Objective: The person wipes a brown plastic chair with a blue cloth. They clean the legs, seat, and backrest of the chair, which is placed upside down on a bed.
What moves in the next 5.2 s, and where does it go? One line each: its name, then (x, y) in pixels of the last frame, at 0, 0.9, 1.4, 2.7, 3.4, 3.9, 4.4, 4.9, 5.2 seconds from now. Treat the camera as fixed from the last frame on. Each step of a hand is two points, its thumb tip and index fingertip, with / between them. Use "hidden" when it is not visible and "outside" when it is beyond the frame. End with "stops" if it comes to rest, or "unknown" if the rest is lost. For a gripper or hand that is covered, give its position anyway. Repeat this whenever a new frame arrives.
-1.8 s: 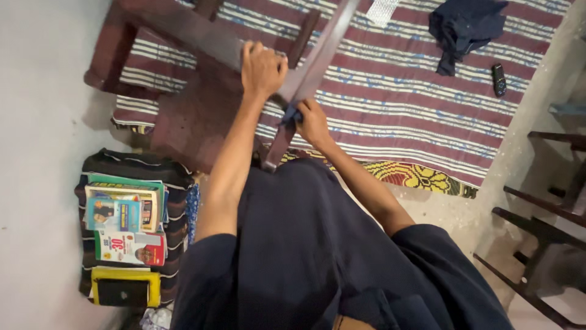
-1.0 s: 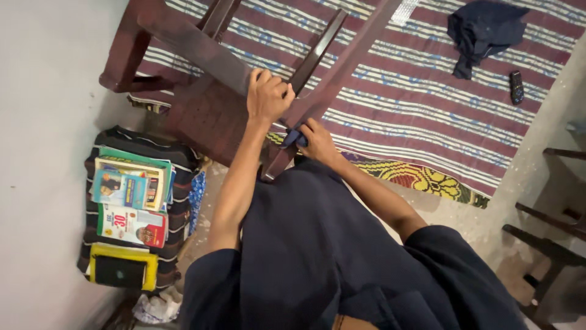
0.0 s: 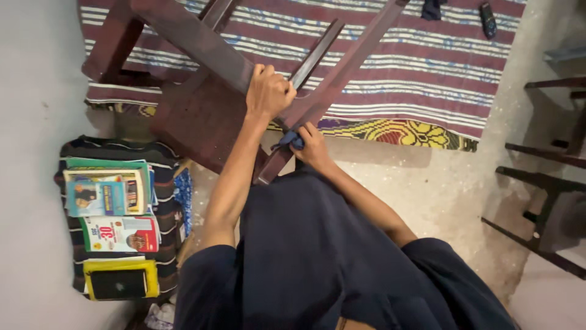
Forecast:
blue wiping cloth: (289, 140) (374, 37) (344, 77) (344, 65) (351, 65) (311, 114) (379, 53) (343, 80) (290, 134)
right hand: (293, 142)/(297, 130) (374, 40)/(383, 28) (341, 84)/(350, 74) (339, 90)/(346, 62) (350, 65)/(373, 47) (304, 134)/(303, 125) (377, 60)/(393, 43) (337, 99)/(334, 88) (287, 151)/(282, 144)

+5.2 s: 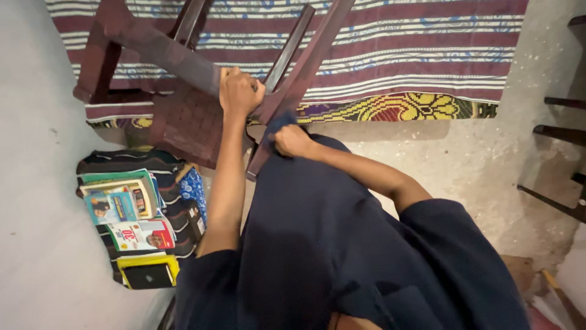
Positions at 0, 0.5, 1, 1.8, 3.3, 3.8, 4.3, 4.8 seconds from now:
brown plastic chair: (190, 81) (186, 79) (190, 83) (210, 77) (245, 68) (254, 54) (255, 54) (258, 59)
blue wiping cloth: (279, 126) (315, 67) (351, 8) (332, 85) (244, 3) (268, 42) (286, 72) (300, 95)
left hand: (259, 82)/(253, 87) (260, 83)/(255, 86) (261, 84)/(257, 88) (271, 81)/(266, 88) (255, 19)/outside unknown
right hand: (279, 143)/(273, 136) (318, 70)/(314, 62) outside (337, 90)/(336, 86) (310, 67)/(309, 53) (310, 69)/(310, 55) (312, 70)/(313, 56) (316, 68)/(317, 53)

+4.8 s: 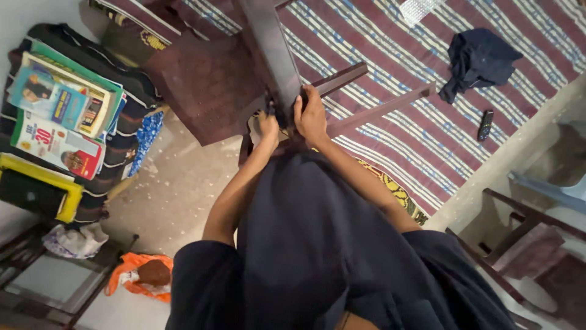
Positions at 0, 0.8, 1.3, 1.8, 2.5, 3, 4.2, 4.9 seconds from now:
brown plastic chair: (255, 55) (249, 64) (259, 69) (264, 68) (268, 64) (306, 62) (324, 46) (327, 29)
blue wiping cloth: (269, 107) (276, 107) (303, 80) (311, 70) (310, 86) (356, 91) (368, 88) (364, 81)
left hand: (271, 99)/(271, 95) (260, 112)/(266, 102) (276, 120)/(273, 103) (285, 133)/(284, 124) (238, 138)/(247, 144) (240, 127)/(240, 134) (241, 30)/(236, 33) (243, 22)/(232, 27)
right hand: (299, 97)/(306, 86) (288, 118)/(289, 106) (308, 96)/(312, 87) (293, 80)/(314, 80) (289, 87)/(306, 86) (345, 87)/(349, 85) (365, 76)/(364, 79) (360, 73)/(366, 82)

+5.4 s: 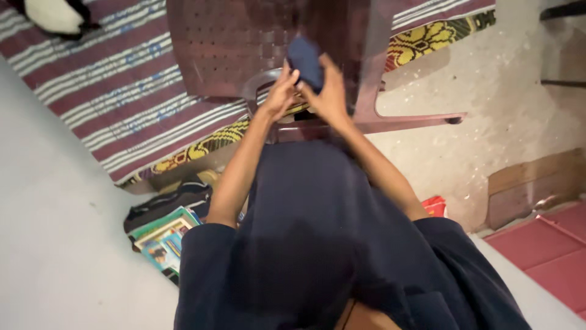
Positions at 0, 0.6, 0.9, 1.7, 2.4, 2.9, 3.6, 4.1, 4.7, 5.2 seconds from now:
brown plastic chair: (316, 32) (322, 39) (336, 37) (331, 32) (327, 43) (320, 30) (324, 30) (324, 26) (337, 23) (328, 20)
blue wiping cloth: (305, 62) outside (330, 4) (332, 89) (344, 102) (350, 70) (279, 42) (240, 53) (258, 29) (228, 25)
left hand: (294, 77)/(292, 61) (372, 7)/outside outside (320, 103)/(326, 93) (335, 121)/(344, 110) (345, 97)/(350, 77) (288, 55)/(278, 56) (235, 62)/(227, 55) (263, 29)/(246, 24) (227, 31)/(226, 22)
right hand: (310, 82)/(328, 57) (381, 49)/(383, 46) (385, 41)/(386, 41) (384, 41)/(387, 42) (384, 0)/(381, 15) outside (350, 24)/outside (353, 10)/outside outside outside

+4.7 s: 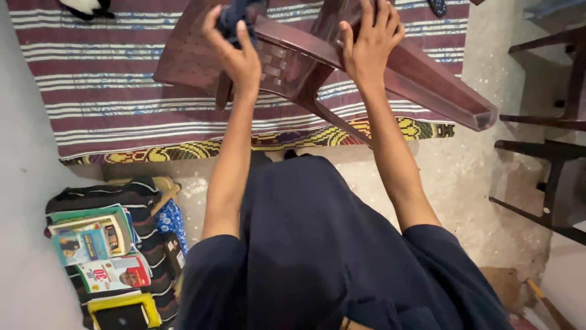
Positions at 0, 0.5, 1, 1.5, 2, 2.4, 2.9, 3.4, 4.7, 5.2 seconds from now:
brown plastic chair: (316, 50) (307, 44) (302, 46) (303, 48) (295, 44) (311, 41) (290, 56) (289, 49) (309, 50) (308, 48)
blue wiping cloth: (234, 20) (221, 25) (212, 84) (231, 7) (313, 12) outside (311, 21) (327, 29) (451, 99) (441, 75)
left hand: (238, 21)/(224, 12) (218, 28)/(221, 23) (210, 83)/(210, 83) (241, 25)/outside (338, 51)/(339, 26) (280, 12)/outside (290, 29)/(294, 8) outside/(257, 3) outside unknown
right hand: (341, 22)/outside (337, 21)/outside (336, 20)/outside (340, 13)/outside (347, 6)/outside (359, 4)/(361, 0) (301, 37)/(324, 12) (324, 53)/(330, 35) (464, 96)/(466, 100) (454, 68)/(466, 68)

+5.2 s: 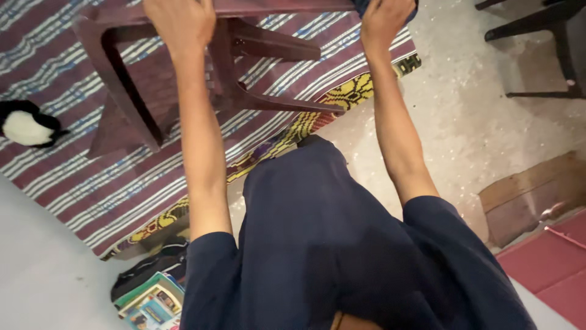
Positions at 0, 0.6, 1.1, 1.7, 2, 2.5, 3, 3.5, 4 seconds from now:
brown plastic chair: (226, 56) (223, 55) (220, 55) (218, 71) (215, 67) (222, 58) (200, 29) (205, 41) (209, 36)
blue wiping cloth: (368, 7) (294, 7) outside (226, 12) (251, 15) (281, 40) (292, 63) (292, 76) (289, 64)
right hand: outside (304, 10)/(309, 0) outside (237, 23)/(243, 13) (257, 13)/outside (280, 56)/(289, 57) (291, 71)/(297, 55) (299, 78)/(302, 67) (289, 69)/(294, 54)

